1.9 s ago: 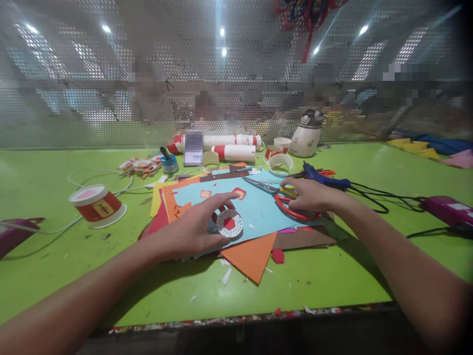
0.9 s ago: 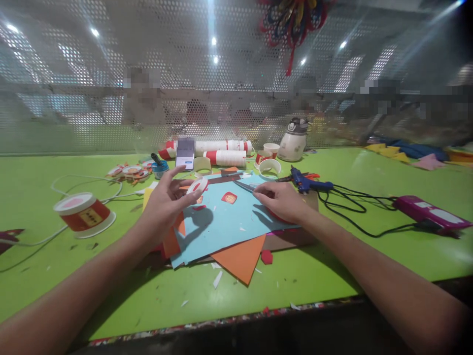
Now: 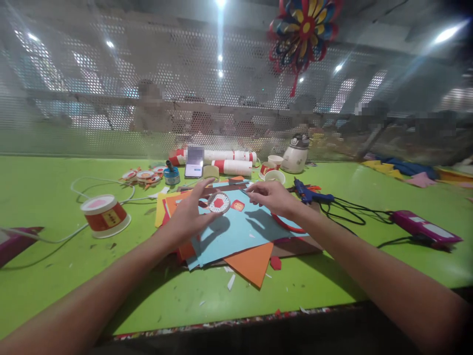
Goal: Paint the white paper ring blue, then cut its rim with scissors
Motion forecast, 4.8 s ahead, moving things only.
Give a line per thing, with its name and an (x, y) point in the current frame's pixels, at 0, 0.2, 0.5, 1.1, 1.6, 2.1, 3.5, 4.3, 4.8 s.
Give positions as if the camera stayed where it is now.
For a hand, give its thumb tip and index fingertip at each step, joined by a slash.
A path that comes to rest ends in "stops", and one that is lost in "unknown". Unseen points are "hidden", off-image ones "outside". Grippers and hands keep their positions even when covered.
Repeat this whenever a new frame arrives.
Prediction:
white paper ring with red center: (219, 203) (207, 194) (202, 192) (218, 208) (220, 211) (225, 209) (216, 196) stops
red-handled scissors: (275, 212) (275, 212) (275, 212) (275, 212) hidden hidden (280, 208) (286, 210) (291, 213)
small red and gold paper cutout: (238, 205) (238, 205) (237, 205) (246, 203) (249, 208) stops
left hand: (221, 210)/(215, 178) (216, 198)/(202, 173) (212, 194)/(195, 172) (219, 217)/(219, 186) (221, 220)/(220, 188) (228, 216)/(222, 186) (219, 206)/(212, 168) (219, 205)/(203, 165) (220, 203)/(205, 166)
right hand: (249, 193)/(246, 196) (249, 197)/(251, 198) (246, 210)/(230, 199) (245, 208)/(235, 193) (248, 212)/(242, 194) (248, 210)/(242, 194) (293, 215)/(277, 200) unknown

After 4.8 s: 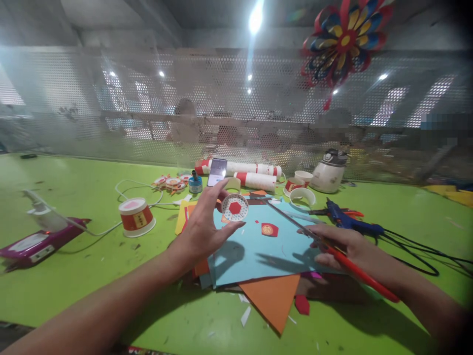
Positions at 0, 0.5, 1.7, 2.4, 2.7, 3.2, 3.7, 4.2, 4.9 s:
white paper ring with red center: (235, 208) (235, 204) (239, 211) (242, 215) (236, 219) stops
red-handled scissors: (327, 247) (327, 254) (317, 256) (323, 248) (319, 257) (315, 257) (316, 258) (318, 257) (313, 257)
left hand: (240, 220)/(228, 179) (243, 217)/(234, 185) (245, 213)/(246, 211) (247, 222)/(249, 206) (249, 232)/(247, 209) (237, 234)/(245, 205) (238, 231)/(242, 205) (241, 232)/(241, 208) (232, 232)/(243, 207)
right hand: (310, 255)/(298, 236) (313, 270)/(296, 246) (304, 268)/(293, 255) (303, 250)/(297, 243) (301, 258)/(296, 253) (299, 263)/(300, 261) (302, 262)/(298, 257) (302, 261)/(298, 255) (299, 261)/(296, 253)

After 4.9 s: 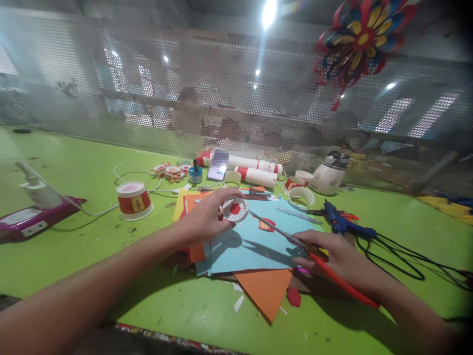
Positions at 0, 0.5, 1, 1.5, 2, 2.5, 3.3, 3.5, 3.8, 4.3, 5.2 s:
left hand: (230, 223)/(243, 199) (237, 228)/(242, 200) (243, 230)/(239, 202) (245, 228)/(235, 201) (244, 227)/(234, 200) stops
right hand: (294, 256)/(291, 249) (295, 256)/(289, 249) (299, 254)/(292, 247) (305, 251)/(293, 239) (302, 260)/(290, 246) (299, 264)/(290, 253) stops

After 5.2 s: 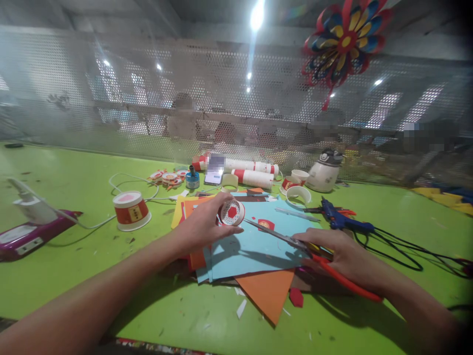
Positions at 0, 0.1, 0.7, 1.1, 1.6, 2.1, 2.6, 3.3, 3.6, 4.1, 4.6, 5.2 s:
left hand: (241, 230)/(235, 206) (240, 229)/(235, 205) (237, 226)/(239, 200) (228, 225)/(243, 203) (243, 230)/(242, 211) (237, 227)/(240, 205) (239, 226)/(241, 208) (236, 227)/(237, 203) (236, 226)/(237, 203) (235, 226)/(240, 204) (235, 226)/(243, 205) (238, 227)/(245, 209)

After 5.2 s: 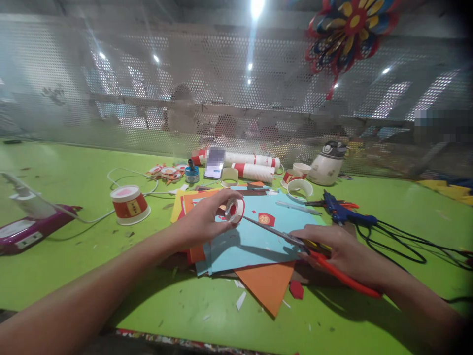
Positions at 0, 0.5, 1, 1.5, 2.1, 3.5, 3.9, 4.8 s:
left hand: (237, 221)/(244, 202) (238, 219)/(246, 197) (241, 225)/(245, 187) (241, 230)/(242, 195) (245, 229)/(240, 202) (244, 229)/(240, 200) stops
right hand: (296, 258)/(284, 246) (301, 255)/(289, 242) (307, 252)/(292, 235) (308, 250)/(291, 236) (304, 254)/(290, 233) (303, 257)/(289, 236) (304, 255)/(290, 237) (306, 251)/(289, 241)

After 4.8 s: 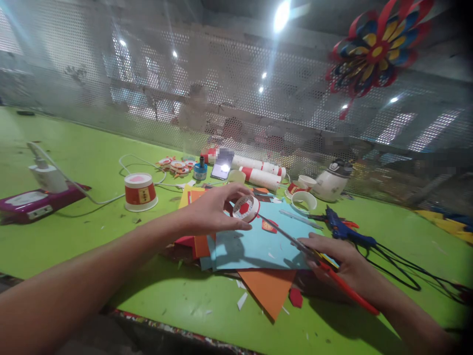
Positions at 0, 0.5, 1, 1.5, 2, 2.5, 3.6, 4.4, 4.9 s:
right hand: (309, 262)/(293, 249) (310, 262)/(293, 252) (308, 262)/(293, 253) (308, 262)/(293, 253) (313, 260)/(294, 254) (312, 263)/(294, 252) (313, 262)/(294, 251) (307, 263)/(296, 260) (304, 265)/(294, 258)

